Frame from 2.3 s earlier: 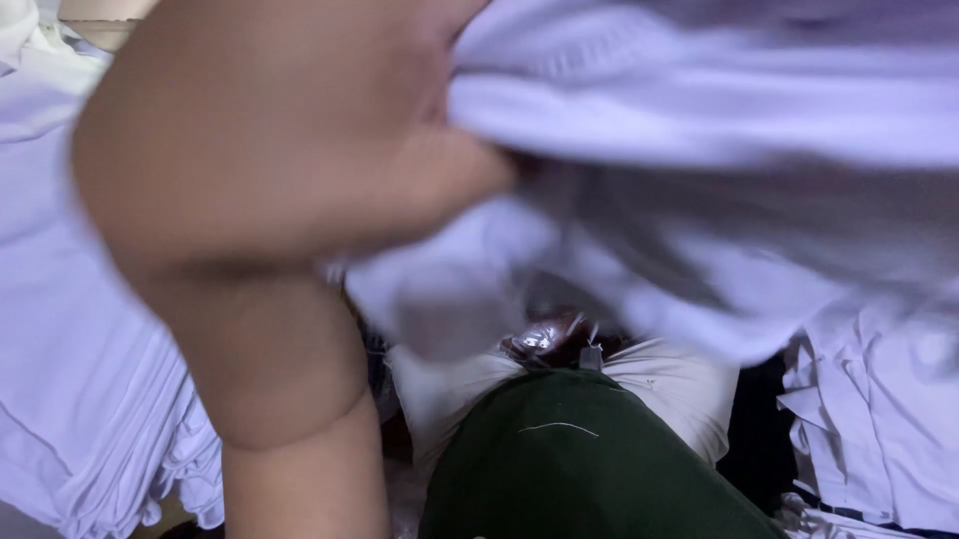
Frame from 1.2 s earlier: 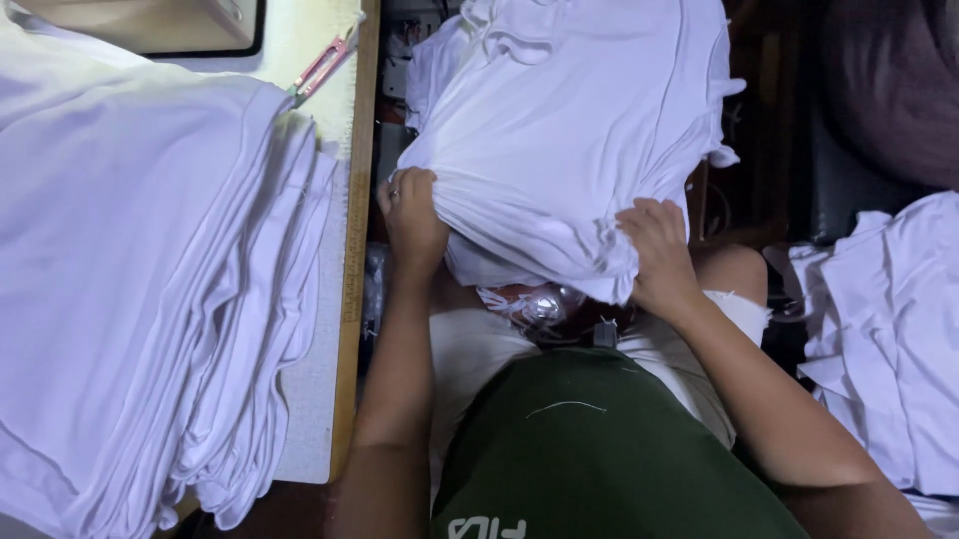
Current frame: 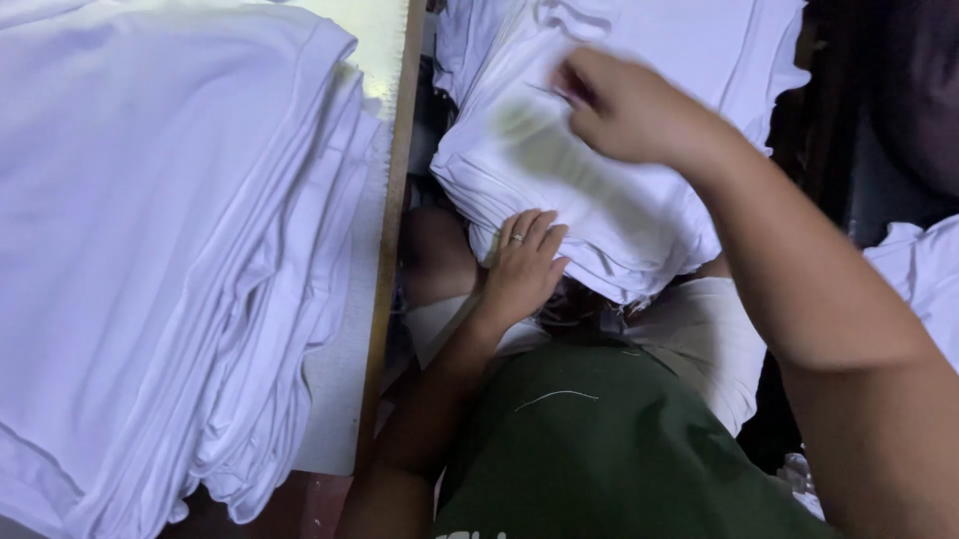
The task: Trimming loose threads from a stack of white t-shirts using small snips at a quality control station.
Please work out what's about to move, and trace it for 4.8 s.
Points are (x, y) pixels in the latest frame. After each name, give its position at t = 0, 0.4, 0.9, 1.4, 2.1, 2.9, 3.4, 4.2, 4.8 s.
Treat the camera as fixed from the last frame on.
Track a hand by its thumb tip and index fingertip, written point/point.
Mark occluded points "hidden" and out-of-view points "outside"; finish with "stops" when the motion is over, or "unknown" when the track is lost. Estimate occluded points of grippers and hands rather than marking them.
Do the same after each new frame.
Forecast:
black-bladed thread snips: (578, 90) (671, 243) (690, 190) (665, 251) (684, 251) (685, 243) (703, 250) (682, 288) (673, 263)
white t-shirt: (629, 127) (629, 127) (650, 104) (637, 106) (634, 108) (640, 117) (643, 112) (637, 114) (636, 117)
left hand: (568, 256)/(564, 228) (598, 264)/(599, 235) (647, 224)/(641, 249) (636, 232)/(634, 253) (628, 220)/(619, 242) (638, 218)/(632, 238) (634, 204)/(629, 229) (626, 210)/(626, 232) (627, 216)/(625, 235)
right hand: (574, 114)/(565, 100) (660, 253)/(658, 245) (669, 198)/(660, 202) (655, 262)/(665, 240) (665, 253)/(661, 234) (674, 252)/(681, 235) (690, 262)/(700, 235) (680, 288)/(686, 283) (673, 277)/(664, 258)

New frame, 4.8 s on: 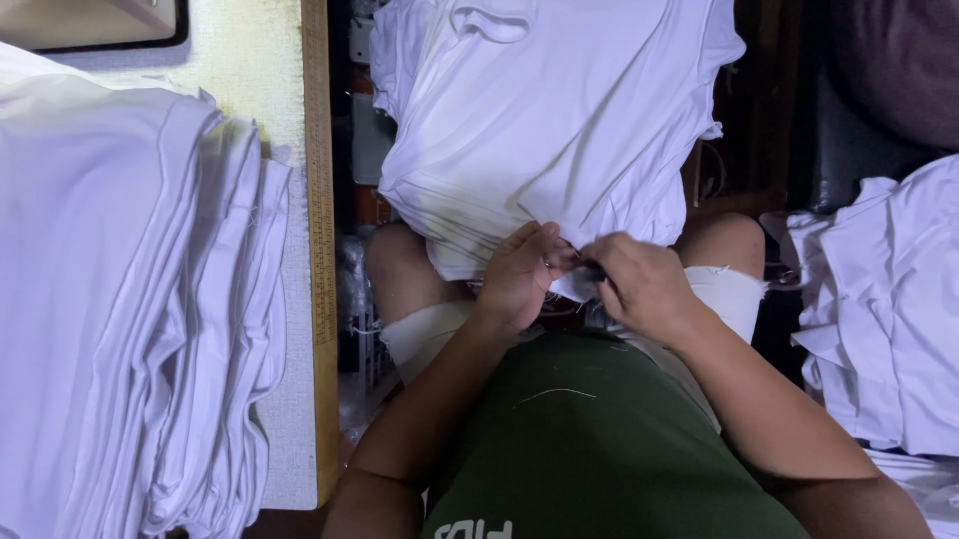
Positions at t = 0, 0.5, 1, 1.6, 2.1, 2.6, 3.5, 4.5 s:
black-bladed thread snips: (595, 269) (613, 246) (641, 219) (641, 225) (641, 223) (644, 226) (613, 267) (595, 236)
white t-shirt: (560, 117) (561, 115) (564, 113) (562, 113) (562, 113) (563, 114) (566, 116) (579, 43)
left hand: (549, 225)/(550, 245) (577, 241)/(570, 252) (577, 235)/(585, 222) (592, 248)/(591, 229) (583, 242)/(583, 242) (591, 249)/(596, 235) (584, 239)/(594, 247) (526, 201)/(529, 196)
right hand: (596, 283)/(586, 265) (591, 248)/(588, 230) (612, 217)/(622, 240) (614, 223)/(625, 245) (622, 225)/(630, 243) (623, 229)/(627, 245) (610, 249)/(603, 276) (588, 244)/(589, 230)

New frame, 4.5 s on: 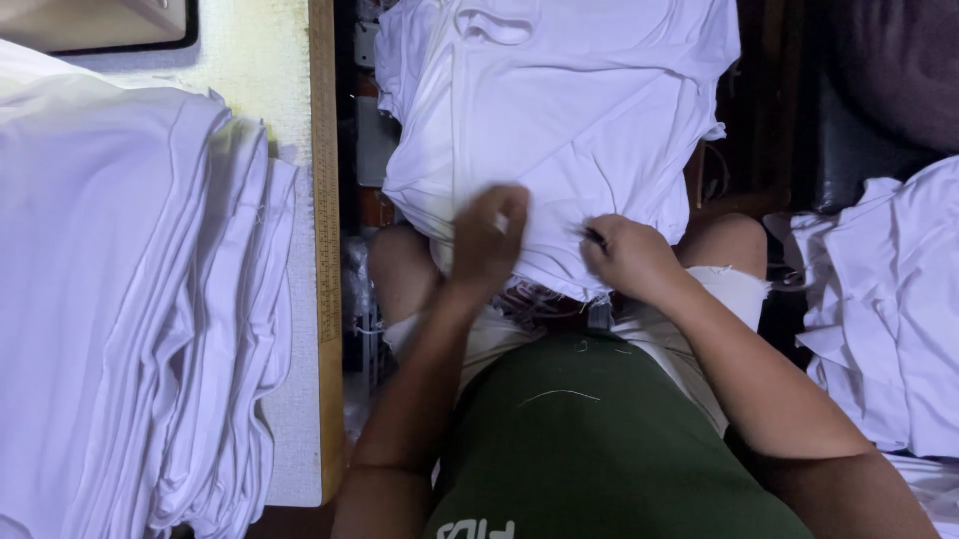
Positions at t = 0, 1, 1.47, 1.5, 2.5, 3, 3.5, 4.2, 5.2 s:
black-bladed thread snips: (595, 237) (611, 265) (619, 265) (628, 264) (611, 273) (591, 275) (616, 264) (615, 265) (629, 239)
left hand: (526, 201)/(529, 197) (579, 242)/(576, 265) (577, 239)/(573, 264) (575, 238)/(573, 263) (568, 238)/(568, 260) (564, 238)/(559, 261) (559, 230)/(560, 252) (569, 238)/(569, 259) (596, 256)/(595, 252)
right hand: (588, 245)/(589, 231) (603, 270)/(604, 261) (598, 265)/(593, 248) (600, 260)/(596, 245) (598, 285)/(603, 275) (598, 288)/(586, 264) (608, 278)/(614, 250) (602, 274)/(606, 248) (605, 250)/(604, 237)

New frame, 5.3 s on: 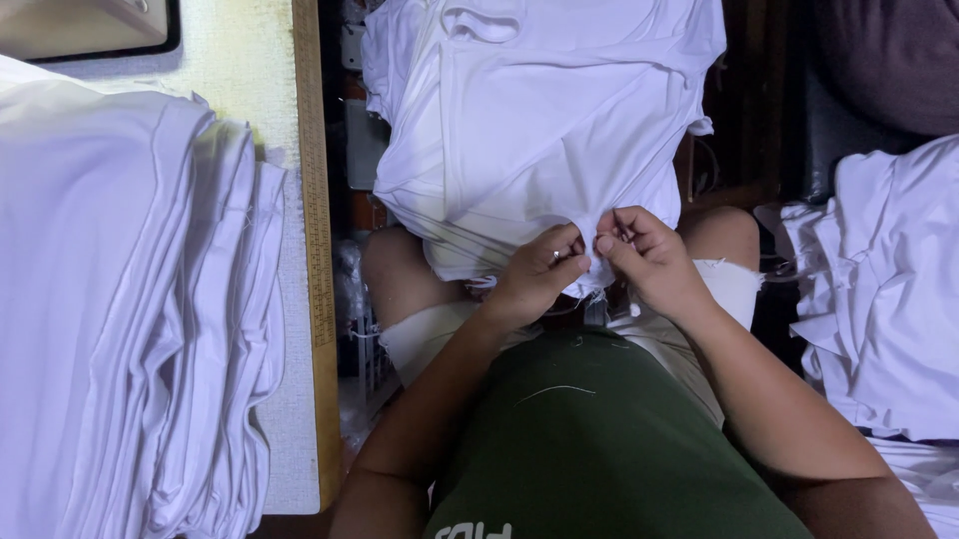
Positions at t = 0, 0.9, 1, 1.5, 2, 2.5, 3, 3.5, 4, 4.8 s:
black-bladed thread snips: (623, 234) (639, 230) (642, 230) (624, 280) (643, 250) (654, 219) (653, 213) (608, 221) (619, 248) (624, 252)
left hand: (590, 257)/(588, 250) (591, 248)/(598, 244) (590, 246)/(596, 245) (591, 243)/(597, 247) (594, 255)/(600, 253) (604, 299)/(566, 296) (576, 304)/(560, 306) (594, 244)/(580, 244) (568, 213)/(576, 229) (564, 209)/(565, 237)
right hand: (599, 244)/(599, 229) (617, 234)/(614, 239) (619, 233)/(618, 239) (625, 265)/(609, 279) (632, 243)/(626, 256) (627, 221)/(631, 231) (621, 219)/(624, 223) (581, 223)/(576, 221) (589, 252)/(591, 225) (613, 262)/(625, 236)

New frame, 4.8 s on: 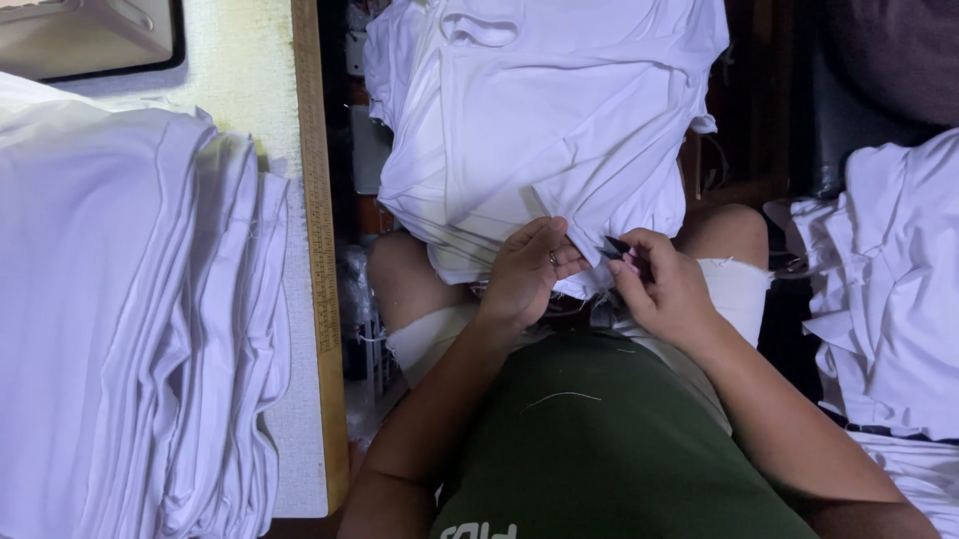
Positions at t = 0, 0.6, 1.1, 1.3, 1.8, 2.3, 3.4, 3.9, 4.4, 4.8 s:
black-bladed thread snips: (625, 253) (613, 250) (614, 252) (610, 247) (613, 249) (615, 247) (622, 243) (623, 244) (633, 229) (612, 266)
white t-shirt: (557, 153) (557, 153) (555, 152) (554, 152) (554, 153) (554, 153) (555, 154) (556, 154) (557, 152) (573, 78)
left hand: (563, 212)/(564, 240) (564, 218)/(568, 239) (564, 223)/(569, 243) (568, 226)/(570, 246) (571, 229)/(573, 248) (572, 234)/(580, 244) (579, 234)/(584, 255) (575, 232)/(581, 258) (605, 248)/(604, 221) (502, 101)/(475, 67)
right hand: (613, 264)/(625, 238) (602, 257)/(609, 241) (604, 259)/(615, 240) (602, 256)/(611, 238) (604, 259)/(617, 240) (608, 253)/(616, 242) (613, 248)/(615, 233) (621, 242)/(620, 239) (610, 236)/(616, 210) (606, 269)/(605, 258)

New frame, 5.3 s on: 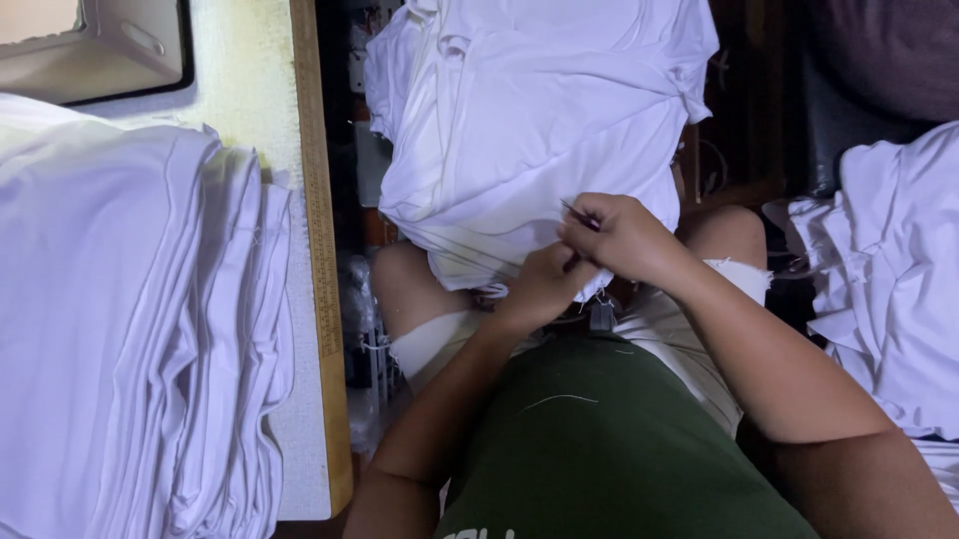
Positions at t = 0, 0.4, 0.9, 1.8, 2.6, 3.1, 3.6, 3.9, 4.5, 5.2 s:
black-bladed thread snips: (584, 219) (622, 254) (618, 243) (616, 295) (599, 280) (604, 257) (606, 310) (582, 268) (611, 252) (606, 254)
left hand: (596, 266)/(592, 270) (570, 233)/(568, 256) (565, 229)/(562, 251) (554, 230)/(551, 248) stops
right hand: (568, 232)/(575, 238) (590, 257)/(599, 241) (611, 256)/(607, 228) (600, 301)/(600, 282) (587, 293)/(592, 256) (595, 267)/(602, 241) (589, 328)/(600, 303) (583, 279)/(587, 264) (598, 265)/(606, 231) (600, 264)/(606, 237)

